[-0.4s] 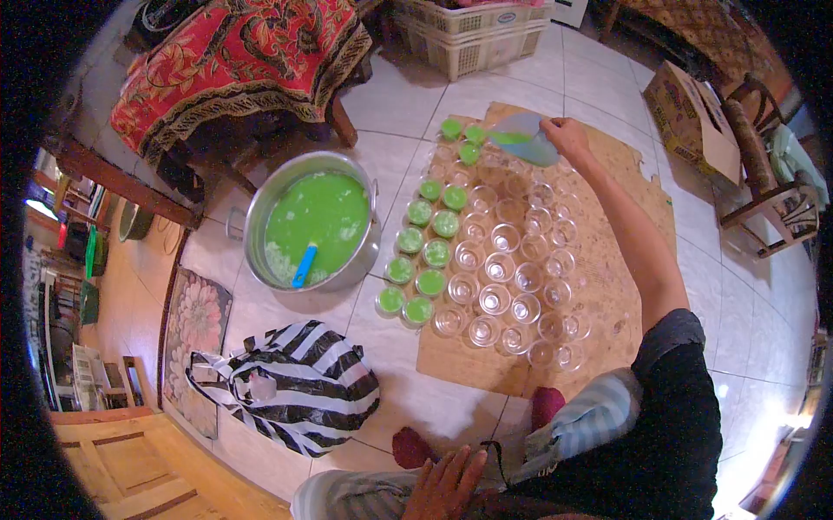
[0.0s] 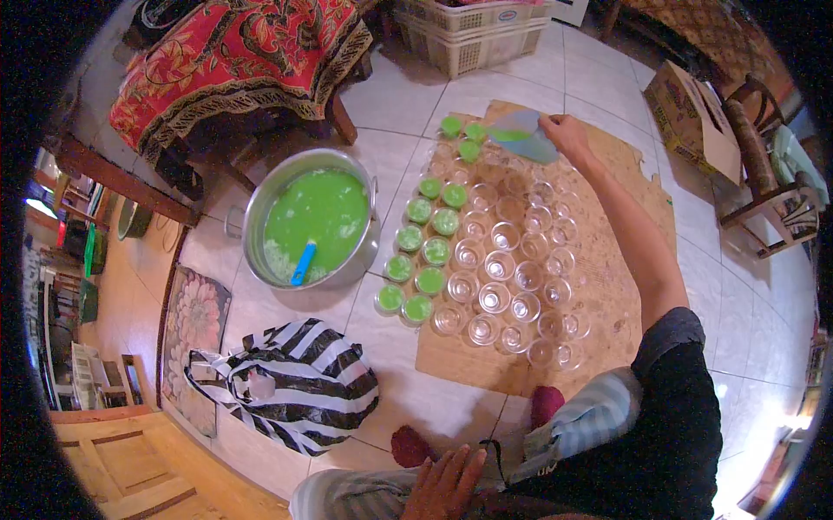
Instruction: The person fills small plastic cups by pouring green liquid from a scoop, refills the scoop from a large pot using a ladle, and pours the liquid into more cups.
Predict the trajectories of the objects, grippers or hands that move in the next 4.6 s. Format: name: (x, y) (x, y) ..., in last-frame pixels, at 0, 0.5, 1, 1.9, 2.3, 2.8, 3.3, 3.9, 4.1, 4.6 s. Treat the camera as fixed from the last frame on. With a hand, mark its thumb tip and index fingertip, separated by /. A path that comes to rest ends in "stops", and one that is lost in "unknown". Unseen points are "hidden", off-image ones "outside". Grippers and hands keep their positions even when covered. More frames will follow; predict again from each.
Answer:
translucent blue plastic scoop: (523, 135) (521, 134) (512, 135) (490, 132) (491, 128) stops
right hand: (541, 119)/(547, 126) (538, 119)/(545, 129) (543, 121)/(544, 133) (499, 115)/(509, 120) stops

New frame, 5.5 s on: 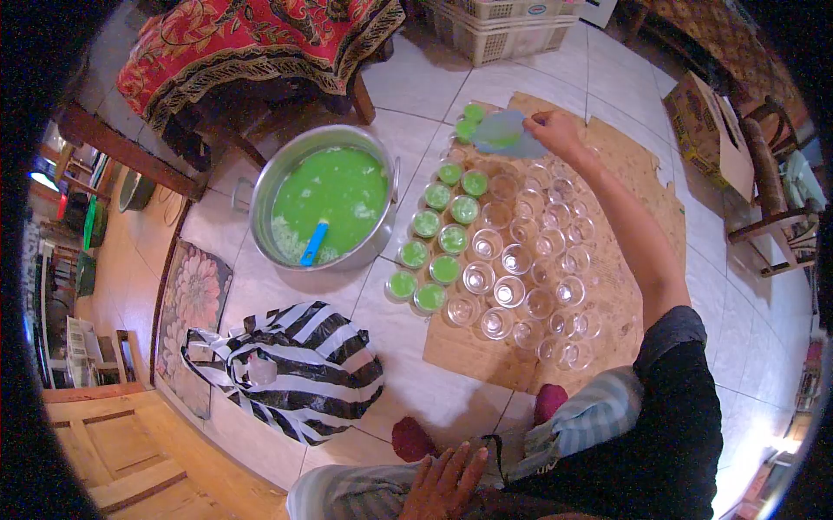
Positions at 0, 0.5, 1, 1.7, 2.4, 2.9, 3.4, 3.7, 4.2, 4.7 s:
translucent blue plastic scoop: (505, 134) (505, 130) (512, 135) (497, 148) (495, 148) (496, 148) (499, 149) (501, 136) (500, 129) (493, 127)
left hand: (461, 481)/(475, 449) (463, 481)/(475, 448) (466, 482)/(474, 446) (472, 492)/(478, 455) (465, 489)/(476, 460) (468, 490)/(481, 455) (461, 492)/(473, 459) (455, 492)/(469, 462) (443, 495)/(462, 469) (435, 496)/(458, 474)
right hand: (526, 124)/(532, 123) (520, 118)/(529, 114) (541, 118)/(545, 133) (518, 136)/(523, 134) (516, 135)/(525, 138) (515, 135)/(524, 137) (522, 133)/(528, 140) (535, 120)/(541, 135) (508, 115)/(518, 114) (496, 114)/(508, 112)

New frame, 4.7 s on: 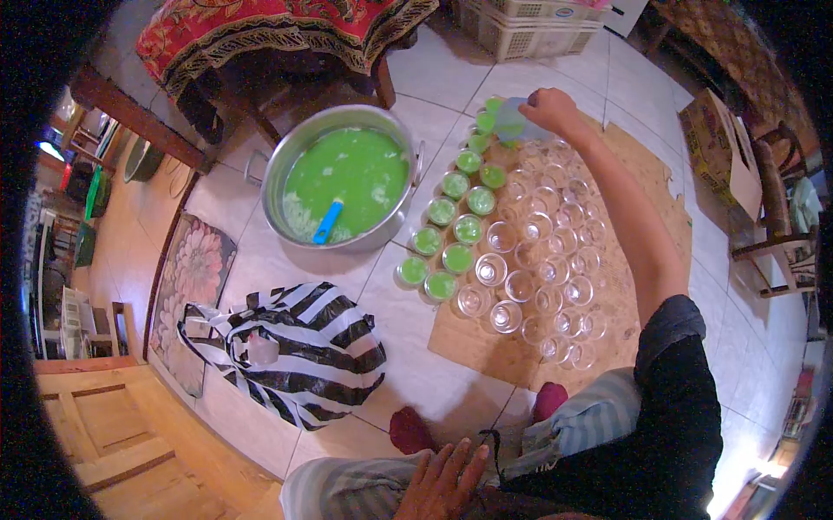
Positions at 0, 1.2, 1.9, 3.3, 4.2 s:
translucent blue plastic scoop: (518, 121) (526, 85) (208, 302) (206, 287) (211, 258)
cream ladle with blue handle: (335, 208) (335, 208) (335, 208) (315, 161) (352, 166)
left hand: (441, 489)/(466, 466) (412, 473)/(442, 429) (259, 314)/(269, 303) (264, 337)/(254, 309) (262, 330)/(260, 303)
right hand: (523, 109)/(534, 108) (557, 120)/(548, 133) (312, 311)/(283, 302) (320, 157)/(334, 147) (352, 165)/(352, 154)

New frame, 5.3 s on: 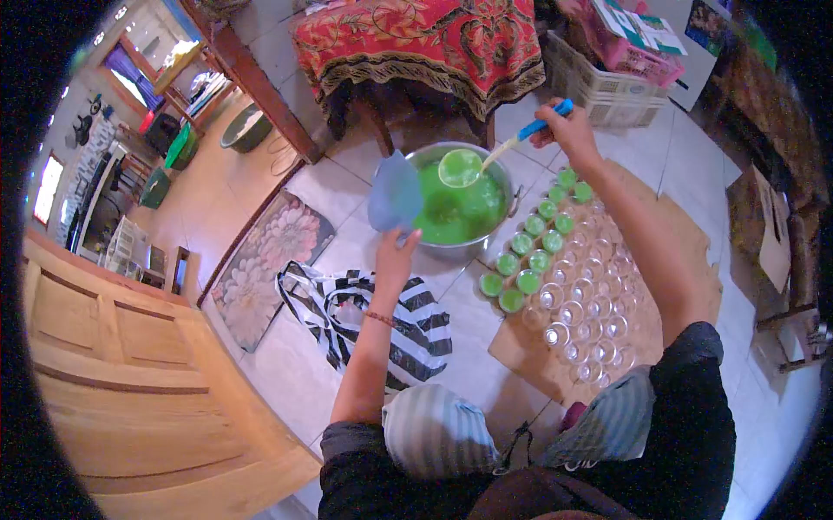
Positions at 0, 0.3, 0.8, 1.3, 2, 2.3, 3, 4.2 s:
translucent blue plastic scoop: (396, 195) (419, 191) (416, 191) (415, 191) (422, 189) (426, 195) (415, 194) (418, 195)
cream ladle with blue handle: (501, 148) (475, 133) (480, 152) (506, 195) (481, 130) (448, 159) (503, 189) (471, 139)
left hand: (420, 237)/(405, 230) (440, 222)/(424, 222) (430, 217)/(427, 233) (427, 222)/(426, 233) (436, 218)/(434, 231) (437, 220)/(436, 231) (428, 225)/(425, 240) (426, 230)/(428, 233)
right hand: (538, 110)/(539, 117) (502, 90)/(507, 95) (493, 174)/(492, 165) (519, 185)/(521, 184) (507, 88)/(513, 94) (465, 167)/(466, 152) (515, 177)/(518, 177) (498, 159)/(498, 150)

